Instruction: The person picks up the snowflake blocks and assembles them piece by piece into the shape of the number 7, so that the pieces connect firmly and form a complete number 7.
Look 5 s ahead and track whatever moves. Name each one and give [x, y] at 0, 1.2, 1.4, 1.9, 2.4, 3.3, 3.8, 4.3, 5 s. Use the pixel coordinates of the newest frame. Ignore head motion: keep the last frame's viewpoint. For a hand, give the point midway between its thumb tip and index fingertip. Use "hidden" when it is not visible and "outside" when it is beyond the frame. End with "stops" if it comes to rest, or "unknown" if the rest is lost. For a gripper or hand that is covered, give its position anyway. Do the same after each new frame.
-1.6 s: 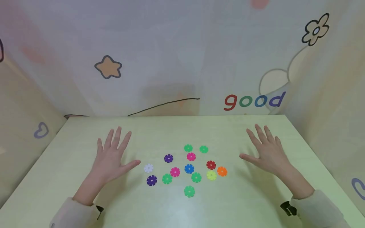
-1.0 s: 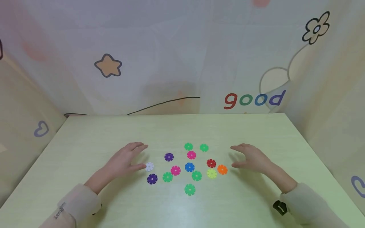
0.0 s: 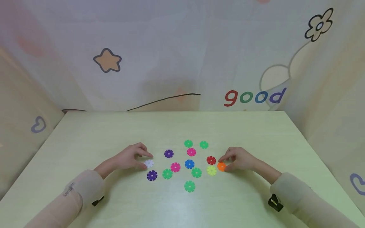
white snowflake block: [149, 163] [148, 163] [149, 163] [151, 159] [158, 154] [172, 150] [177, 149] [181, 147] [185, 146]
orange snowflake block: [222, 167] [223, 167] [224, 167] [225, 162] [222, 157] [209, 152] [204, 150] [199, 147] [196, 146]
left hand: [154, 160] [153, 161] [154, 161] [156, 155] [162, 150] [174, 147] [179, 146] [183, 143] [187, 143]
right hand: [221, 162] [222, 164] [222, 163] [223, 160] [220, 155] [208, 150] [203, 149] [199, 146] [195, 146]

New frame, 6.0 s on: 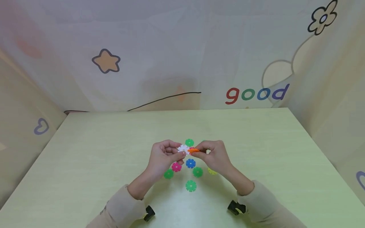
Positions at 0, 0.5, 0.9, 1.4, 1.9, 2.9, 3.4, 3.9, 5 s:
white snowflake block: [184, 150] [184, 149] [183, 148] [181, 149] [180, 152] [174, 158] [174, 160] stops
orange snowflake block: [194, 150] [194, 149] [192, 149] [192, 151] [191, 153] [185, 157] [185, 159] stops
left hand: [186, 147] [187, 146] [185, 145] [190, 147] [191, 149] [184, 155] [184, 158] [184, 159] [184, 156]
right hand: [192, 150] [193, 150] [196, 149] [195, 151] [201, 148] [216, 158] [214, 155] [212, 157] [214, 158]

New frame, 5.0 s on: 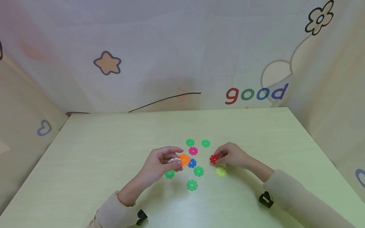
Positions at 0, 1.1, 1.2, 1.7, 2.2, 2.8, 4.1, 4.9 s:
white snowflake block: [174, 161] [176, 161] [177, 160] [179, 158] [182, 155] stops
orange snowflake block: [185, 160] [186, 160] [187, 159] [189, 156] stops
red snowflake block: [214, 160] [214, 155] [212, 154] [209, 152] [205, 153] [203, 153] [201, 156] [200, 154]
left hand: [184, 155] [186, 155] [187, 155] [189, 153] [192, 151] stops
right hand: [214, 158] [214, 154] [213, 153] [209, 151] [205, 151] [203, 153] [201, 156] [202, 153]

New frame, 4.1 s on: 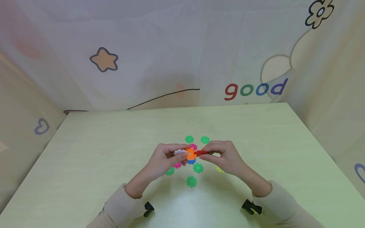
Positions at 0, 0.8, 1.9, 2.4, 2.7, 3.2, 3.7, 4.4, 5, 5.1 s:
white snowflake block: [180, 153] [179, 151] [175, 157] [173, 158] stops
orange snowflake block: [190, 153] [190, 152] [185, 154] [182, 155] stops
red snowflake block: [200, 153] [199, 151] [194, 156] [192, 156] stops
yellow snowflake block: [220, 170] [220, 170] [220, 170] [220, 170] [220, 170] [220, 170] [220, 167] [222, 167] [217, 159] [216, 158]
right hand: [200, 153] [201, 150] [197, 155] [199, 152] [211, 152] [220, 161] [221, 163] [223, 164] [218, 157] [217, 156]

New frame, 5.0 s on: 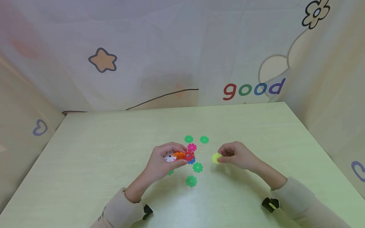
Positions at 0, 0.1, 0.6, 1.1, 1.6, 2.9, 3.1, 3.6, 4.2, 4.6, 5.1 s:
yellow snowflake block: [217, 158] [216, 157] [213, 154] [209, 153] [205, 154] [200, 154] [200, 154] [200, 154] [197, 154] [193, 154] [193, 154]
right hand: [217, 157] [216, 156] [212, 153] [209, 152] [207, 153] [202, 155] [202, 155] [202, 156] [206, 147] [206, 138] [203, 138]

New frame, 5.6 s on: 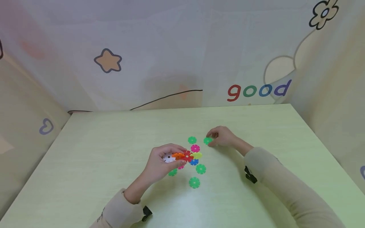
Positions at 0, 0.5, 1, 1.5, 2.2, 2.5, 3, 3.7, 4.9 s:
green snowflake block: [208, 141] [208, 140] [208, 140] [213, 143] [214, 150] [211, 152] [211, 152] [209, 153] [208, 152]
right hand: [207, 139] [208, 139] [207, 138] [210, 140] [211, 147] [208, 148] [208, 148] [206, 149] [203, 148]

